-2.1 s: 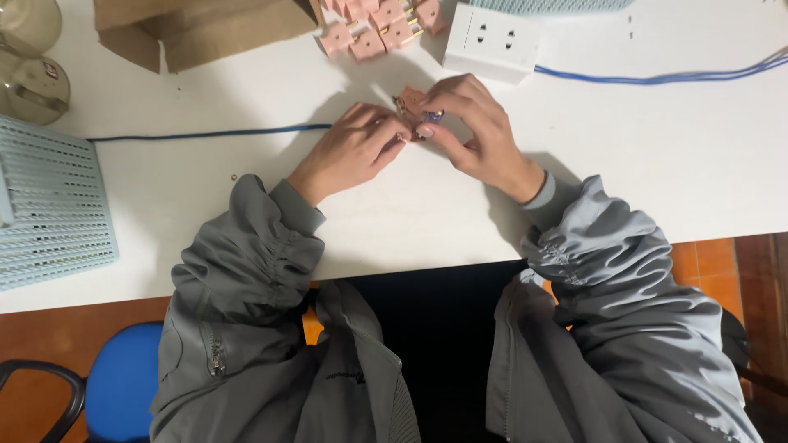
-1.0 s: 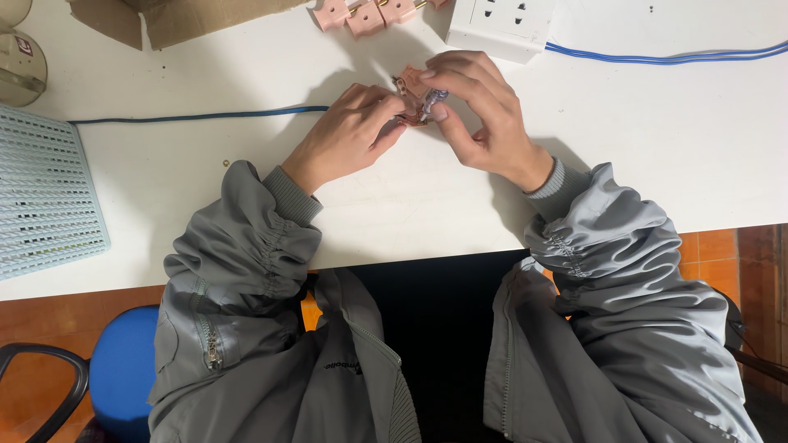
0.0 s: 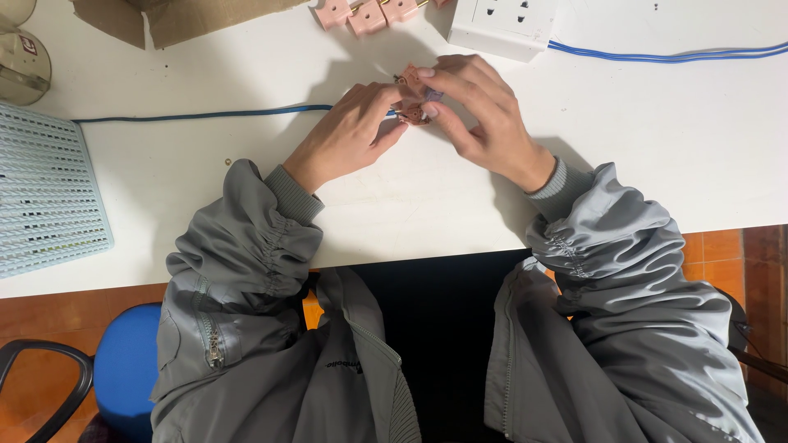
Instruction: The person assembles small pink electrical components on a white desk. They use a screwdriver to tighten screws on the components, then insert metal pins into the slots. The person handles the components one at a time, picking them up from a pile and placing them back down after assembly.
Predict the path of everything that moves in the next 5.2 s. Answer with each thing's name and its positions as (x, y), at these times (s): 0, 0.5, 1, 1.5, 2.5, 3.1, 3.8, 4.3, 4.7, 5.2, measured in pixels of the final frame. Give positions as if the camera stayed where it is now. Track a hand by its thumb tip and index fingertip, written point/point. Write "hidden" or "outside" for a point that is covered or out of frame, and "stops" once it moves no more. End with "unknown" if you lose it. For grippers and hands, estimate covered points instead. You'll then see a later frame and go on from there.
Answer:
clear-handled tester screwdriver: (431, 95) (450, 75) (475, 51) (474, 54) (450, 78) (439, 87) (440, 88) (432, 103) (439, 89) (437, 85)
left hand: (403, 127)/(409, 102) (405, 125)/(404, 83) (407, 99)/(399, 58) (401, 91)/(396, 57) (425, 121)/(415, 94) (423, 120)/(410, 99) stops
right hand: (431, 104)/(424, 75) (454, 80)/(461, 39) (480, 47)/(496, 4) (479, 47)/(494, 5) (451, 82)/(455, 47) (443, 89)/(449, 58) (435, 94)/(445, 67) (427, 115)/(428, 78) (437, 92)/(428, 54) (436, 88)/(430, 54)

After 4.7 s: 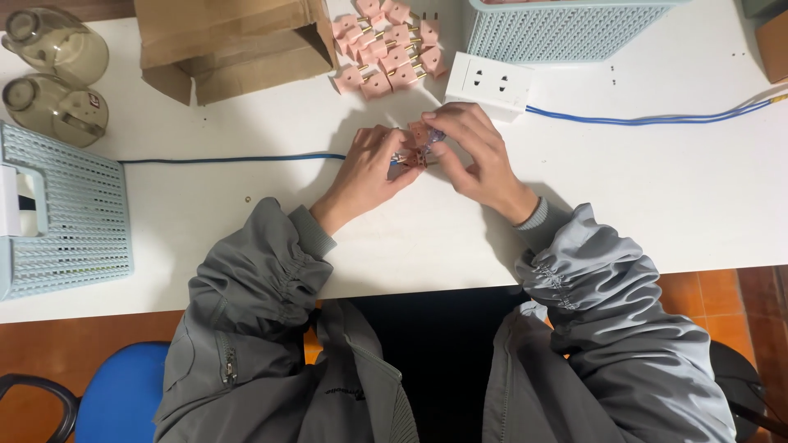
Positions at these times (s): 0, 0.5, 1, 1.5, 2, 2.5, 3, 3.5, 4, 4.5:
clear-handled tester screwdriver: (432, 140) (431, 138) (428, 134) (427, 136) (428, 133) (430, 138) (430, 138) (452, 99) (436, 110) (432, 112)
left hand: (420, 170)/(411, 144) (421, 170)/(408, 147) (419, 166)/(409, 145) (419, 166)/(410, 146) (418, 167)/(408, 145) (418, 168)/(408, 144) (419, 169)/(408, 146) (419, 172)/(406, 142) (408, 167)/(401, 151) (409, 157)/(406, 125)
right hand: (431, 143)/(423, 113) (430, 140)/(425, 113) (430, 138)/(430, 112) (434, 137)/(432, 117) (433, 139)/(429, 112) (439, 139)/(430, 110) (434, 140)/(434, 119) (465, 105)/(479, 104) (450, 124)/(446, 114) (419, 125)/(431, 124)

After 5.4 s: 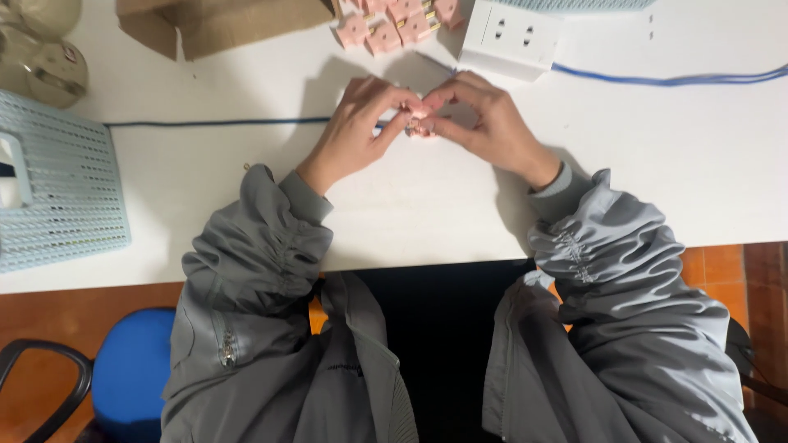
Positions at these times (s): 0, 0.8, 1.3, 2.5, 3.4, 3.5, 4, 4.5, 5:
pink plug body with brass pins: (419, 127) (419, 121) (422, 108) (420, 104) (384, 66) (384, 67) (392, 76) (399, 92) (406, 84)
pink plug cover: (420, 111) (431, 106) (425, 104) (418, 98) (381, 63) (381, 64) (390, 73) (397, 90) (403, 82)
dark blue power cord: (229, 122) (231, 122) (228, 122) (226, 118) (216, 105) stops
left hand: (409, 117)/(416, 110) (416, 128)/(404, 115) (409, 114)/(406, 81) (410, 112)/(405, 83) (379, 73)/(380, 50) (379, 74)/(380, 49) (383, 79)/(386, 59) (398, 91)/(402, 76) (404, 97)/(402, 61)
right hand: (423, 131)/(425, 109) (429, 126)/(430, 91) (425, 122)/(422, 90) (431, 112)/(432, 93) (411, 101)/(414, 94) (412, 100)/(416, 96) (413, 111)/(417, 104) (411, 91)/(415, 78) (407, 89)/(412, 62)

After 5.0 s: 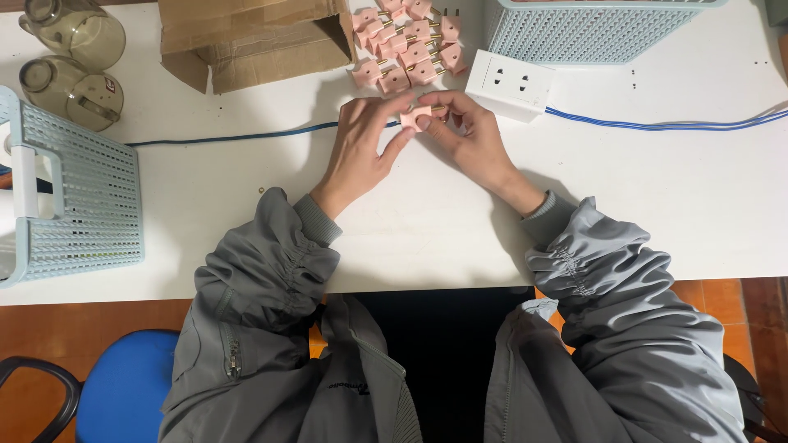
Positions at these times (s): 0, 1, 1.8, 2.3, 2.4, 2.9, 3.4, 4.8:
pink plug body with brass pins: (416, 119) (389, 91) (407, 116) (403, 100) (396, 105) (391, 100) (394, 103) (414, 121)
pink plug cover: (416, 117) (389, 90) (407, 113) (403, 99) (396, 104) (391, 99) (394, 102) (414, 119)
dark blue power cord: (244, 137) (240, 149) (237, 144) (237, 146) (237, 154) (233, 151) (236, 150) (230, 154)
small dark screw: (412, 124) (412, 124) (412, 124) (412, 124) (412, 124) (382, 196) hidden hidden
left hand: (414, 131)/(414, 99) (380, 102)/(379, 91) (400, 121)/(412, 117) (393, 111)/(401, 104) (387, 107)/(393, 99) (382, 103)/(389, 100) (388, 108)/(396, 100) (411, 126)/(415, 120)
right hand: (417, 124)/(422, 100) (410, 123)/(415, 121) (408, 126)/(408, 121) (412, 133)/(413, 125) (415, 149)/(414, 137) (383, 197)/(385, 193) (397, 169)/(397, 161) (416, 126)/(425, 113)

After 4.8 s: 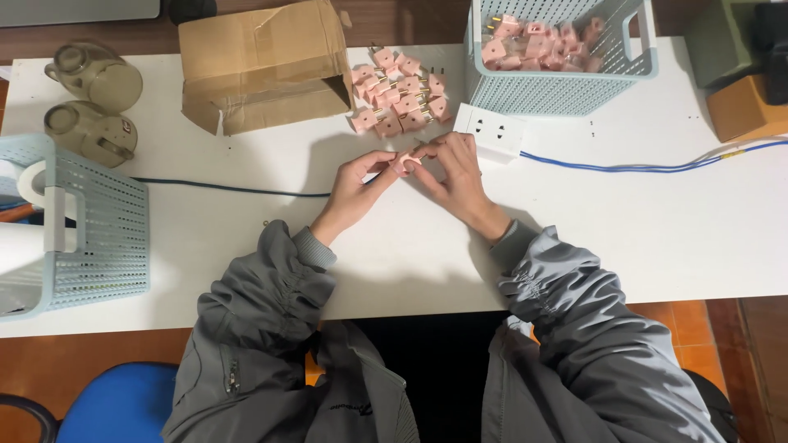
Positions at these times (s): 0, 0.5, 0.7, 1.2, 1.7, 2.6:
clear-handled tester screwdriver: hidden (446, 156) (446, 153) (432, 164) (430, 173) (430, 158)
pink plug body with brass pins: (408, 161) (386, 139) (382, 136) (384, 138) (391, 144) (395, 139)
pink plug cover: (408, 160) (386, 138) (382, 135) (384, 136) (391, 143) (395, 138)
left hand: (405, 166)/(408, 160) (376, 143)/(383, 140) (372, 140)/(379, 135) (377, 141)/(382, 138) (387, 146)/(390, 136) (389, 152)/(386, 137)
right hand: (409, 166)/(417, 155) (442, 158)/(454, 150) (446, 153)/(456, 152) (431, 170)/(439, 164) (426, 174)/(430, 167) (429, 167)/(441, 156)

